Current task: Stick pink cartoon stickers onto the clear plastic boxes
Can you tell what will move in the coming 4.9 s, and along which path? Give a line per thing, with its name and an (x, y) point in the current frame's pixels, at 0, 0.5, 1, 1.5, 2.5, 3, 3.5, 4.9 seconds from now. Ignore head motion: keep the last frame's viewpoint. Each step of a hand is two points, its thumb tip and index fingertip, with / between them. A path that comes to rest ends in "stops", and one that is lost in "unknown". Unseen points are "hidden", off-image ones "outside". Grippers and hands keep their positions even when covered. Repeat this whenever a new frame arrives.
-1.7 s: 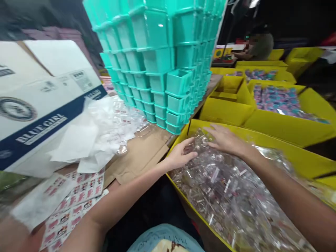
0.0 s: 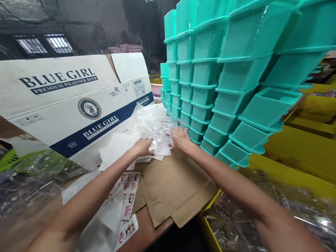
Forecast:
clear plastic box: (169, 132) (287, 201) hidden hidden hidden hidden hidden hidden
clear plastic box: (155, 143) (186, 180) (192, 165) (192, 165) (192, 165) (183, 154) outside hidden
clear plastic box: hidden hidden hidden hidden hidden (170, 129) (221, 170) hidden
left hand: (154, 152)/(154, 142) (194, 174)/(196, 171) unknown
right hand: (172, 139)/(171, 131) (313, 202)/(285, 185) unknown

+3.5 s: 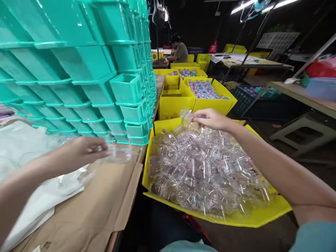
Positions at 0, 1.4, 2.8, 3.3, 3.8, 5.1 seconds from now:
left hand: (123, 147)/(117, 148) (40, 159)/(50, 150) (170, 163)/(161, 138) (118, 225)/(113, 217) (200, 209)/(190, 173) unknown
right hand: (193, 122)/(191, 125) (91, 150)/(92, 155) (189, 131)/(185, 123) (167, 204)/(167, 204) (220, 183)/(221, 188) unknown

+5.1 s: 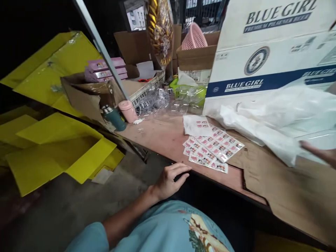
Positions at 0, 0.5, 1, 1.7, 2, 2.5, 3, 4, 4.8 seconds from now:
white backing sheet with few stickers: (197, 126) (197, 126) (197, 126) (198, 140) (207, 142) (212, 140) (207, 141) (184, 124) (184, 124)
pink cartoon sticker: hidden hidden hidden (204, 126) (215, 126) (223, 127) (237, 118) (197, 106) (178, 111)
left hand: (188, 175)/(194, 168) (189, 179)/(196, 176) (187, 158)/(193, 157) (186, 122)/(189, 123) (206, 125)/(206, 123) (218, 128)/(215, 128) (212, 119)/(215, 121) (182, 112)/(181, 97) (180, 112)/(185, 116)

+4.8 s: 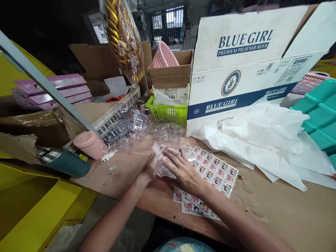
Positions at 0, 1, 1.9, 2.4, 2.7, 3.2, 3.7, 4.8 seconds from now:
clear plastic box: hidden (198, 178) (200, 170) (201, 170) (201, 170) (201, 170) (204, 175) (202, 175)
pink cartoon sticker: (157, 149) (216, 136) (203, 174) (201, 175) (200, 174) (202, 176) (205, 180) (201, 180)
left hand: (160, 145)/(167, 147) (202, 177)/(206, 162) (204, 176)/(205, 170) (204, 176)/(206, 170) (204, 176)/(205, 170) (204, 176)/(208, 169) (203, 181)/(207, 173) (206, 185)/(208, 180)
right hand: (165, 176)/(161, 158) (203, 180)/(219, 142) (259, 211)/(216, 179) (251, 208)/(213, 179) (246, 206)/(211, 178) (251, 213)/(214, 180) (270, 229)/(221, 184) (252, 222)/(215, 186)

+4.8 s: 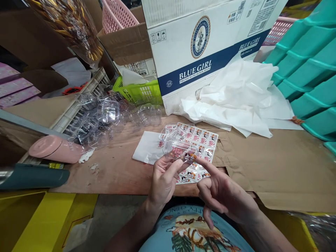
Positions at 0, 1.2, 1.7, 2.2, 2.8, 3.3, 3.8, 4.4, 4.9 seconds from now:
full pink cartoon sticker sheet: (197, 142) (197, 142) (191, 140) (213, 150) (186, 168) (183, 158) (182, 156) (189, 152) (187, 156)
clear plastic box: (181, 150) (266, 149) (274, 152) stops
clear plastic box: (168, 138) (170, 138) (156, 135) stops
pink cartoon sticker: (184, 154) hidden (271, 157) stops
pink cartoon sticker: hidden hidden hidden hidden hidden hidden (171, 145) (188, 127) (176, 143)
left hand: (184, 160)/(185, 154) (176, 145)/(171, 129) (185, 162)/(190, 147) (205, 167)/(199, 167) (190, 174)/(188, 168) (172, 151)/(171, 151) (172, 151)/(174, 153) (175, 148)/(178, 139) (159, 132)/(186, 139)
right hand: (225, 181)/(194, 158) (265, 152)/(287, 139) (205, 162)/(206, 161) (218, 176)/(213, 169) (191, 164)/(191, 150) (188, 142)/(190, 142) (175, 151)/(171, 149) (188, 132)/(188, 136) (185, 141)/(180, 138)

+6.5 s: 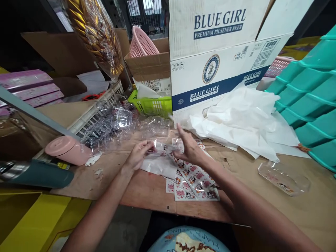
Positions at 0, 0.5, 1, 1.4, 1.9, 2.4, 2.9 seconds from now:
clear plastic box: (166, 147) (169, 147) (159, 151) (178, 161) (182, 163) stops
pink cartoon sticker: (176, 122) (173, 116) (177, 129) (188, 163) (189, 165) (186, 164) (184, 163)
left hand: (155, 143)/(155, 148) (163, 144)/(170, 147) (149, 145)/(156, 143) (170, 155)/(179, 153) (173, 157)/(182, 155) stops
right hand: (175, 150)/(178, 124) (169, 155)/(176, 120) (184, 167)/(182, 134) (218, 194)/(195, 165) (215, 192)/(196, 167) (211, 190)/(194, 166) (208, 186)/(192, 165)

